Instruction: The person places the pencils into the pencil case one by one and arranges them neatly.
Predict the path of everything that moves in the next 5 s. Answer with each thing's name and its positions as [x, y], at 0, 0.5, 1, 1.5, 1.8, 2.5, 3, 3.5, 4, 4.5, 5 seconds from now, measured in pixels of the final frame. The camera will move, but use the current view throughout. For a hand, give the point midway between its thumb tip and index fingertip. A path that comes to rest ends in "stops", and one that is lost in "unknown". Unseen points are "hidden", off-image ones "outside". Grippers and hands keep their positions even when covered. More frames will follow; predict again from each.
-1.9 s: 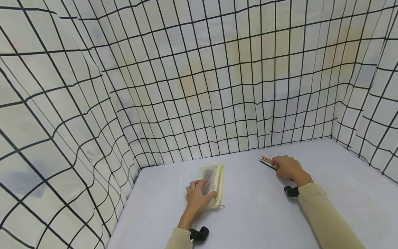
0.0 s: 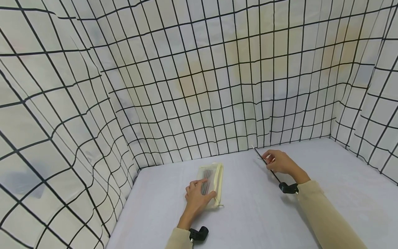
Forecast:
dark green pencil: [267, 165] [264, 163] [260, 166] [257, 167] [254, 169] [247, 176] [240, 181] [230, 188] [225, 185] [220, 188] hidden
right hand: [256, 162] [254, 160] [250, 161] [247, 163] [245, 165] [237, 171] [230, 177] [221, 183] [216, 179] [210, 179] [207, 181]

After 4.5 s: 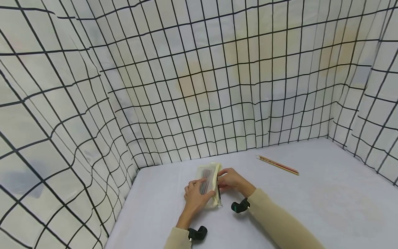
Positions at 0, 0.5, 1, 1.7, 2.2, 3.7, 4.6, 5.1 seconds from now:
right hand: [209, 179] [206, 181] [215, 176] [238, 163] [250, 162] [269, 165] [267, 168] [265, 165]

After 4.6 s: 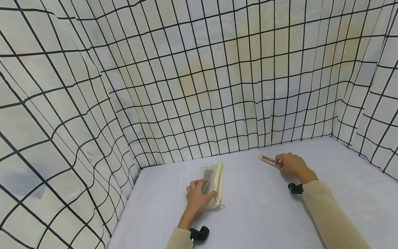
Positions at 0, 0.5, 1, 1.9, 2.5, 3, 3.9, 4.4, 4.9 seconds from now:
pale yellow pencil: [277, 167] [276, 165] [274, 164] [265, 164] [257, 165] [250, 169] [239, 180] [235, 184] [231, 185]
right hand: [270, 167] [267, 165] [263, 163] [255, 161] [247, 162] [240, 165] [230, 177] [226, 181] [222, 182]

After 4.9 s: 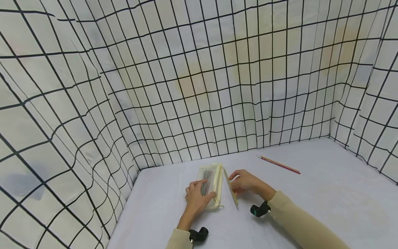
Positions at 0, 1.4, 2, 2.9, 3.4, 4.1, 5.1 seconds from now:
pale yellow pencil: [230, 186] [220, 189] hidden hidden hidden hidden hidden
right hand: [221, 183] [212, 181] [214, 180] [242, 164] [257, 163] [267, 163] [272, 166]

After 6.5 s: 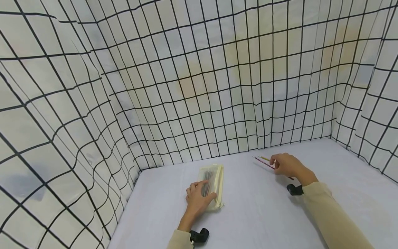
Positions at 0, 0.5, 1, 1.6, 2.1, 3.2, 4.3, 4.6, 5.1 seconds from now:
red pencil: [274, 168] [269, 167] [266, 167] [262, 167] [259, 168] [251, 172] [236, 184] [232, 186] [225, 186]
right hand: [265, 169] [259, 167] [254, 166] [250, 166] [248, 165] [240, 168] [226, 179] [221, 181] [215, 180]

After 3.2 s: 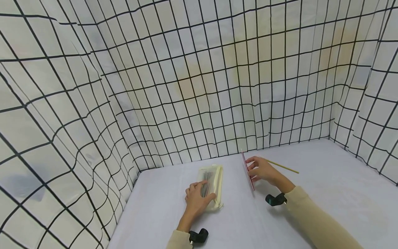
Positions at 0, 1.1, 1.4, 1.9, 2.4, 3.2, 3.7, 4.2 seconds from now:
red pencil: [248, 172] [234, 184] [230, 186] [224, 186] [220, 189] hidden hidden hidden
right hand: [239, 168] [225, 180] [220, 181] [214, 181] [210, 181] [213, 181] [225, 173] [243, 166]

